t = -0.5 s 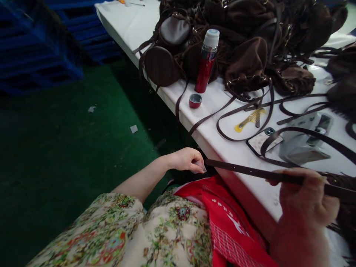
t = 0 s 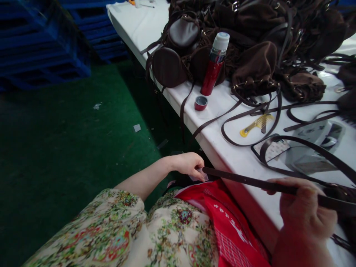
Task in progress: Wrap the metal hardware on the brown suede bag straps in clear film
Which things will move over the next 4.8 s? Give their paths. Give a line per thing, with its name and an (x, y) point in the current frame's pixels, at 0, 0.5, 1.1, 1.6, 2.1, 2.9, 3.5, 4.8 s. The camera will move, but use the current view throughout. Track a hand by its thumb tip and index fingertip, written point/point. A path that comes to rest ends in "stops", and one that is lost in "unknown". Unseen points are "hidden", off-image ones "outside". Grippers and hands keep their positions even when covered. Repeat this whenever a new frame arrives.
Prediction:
brown fringed suede bag with strap: (344, 208) (343, 212) outside outside outside outside outside outside
long clear plastic film sleeve: (202, 174) (201, 178) (216, 172) (222, 169) (228, 166) (234, 165) (245, 171) (255, 180)
left hand: (205, 182)/(201, 178) (207, 181)/(203, 181) (228, 165)/(220, 174) unknown
right hand: (305, 188)/(280, 184) (285, 181)/(268, 181) (308, 174)/(281, 158) unknown

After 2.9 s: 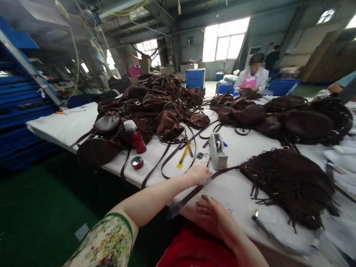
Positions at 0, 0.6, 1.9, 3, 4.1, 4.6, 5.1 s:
brown fringed suede bag with strap: (289, 183) (293, 181) (296, 190) (297, 187) (265, 177) stops
long clear plastic film sleeve: (186, 199) (198, 197) (207, 199) (209, 200) (212, 199) (212, 199) (208, 210)
left hand: (214, 174)/(207, 179) (234, 165)/(228, 170) (248, 171)/(240, 176) (242, 180)/(236, 174) unknown
right hand: (209, 198)/(202, 198) (233, 200)/(222, 202) (249, 179)/(243, 166) (251, 177)/(243, 171) unknown

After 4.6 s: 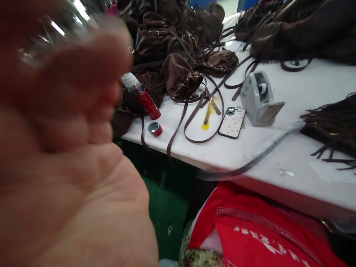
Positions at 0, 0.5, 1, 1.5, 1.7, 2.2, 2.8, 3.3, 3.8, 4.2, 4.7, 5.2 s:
brown fringed suede bag with strap: (337, 126) (337, 126) outside outside outside outside outside outside outside outside outside outside
long clear plastic film sleeve: (255, 161) (242, 168) (225, 172) (207, 154) (212, 163) (180, 173) (176, 176) (182, 172) (181, 177) (181, 180) (184, 166) (186, 171)

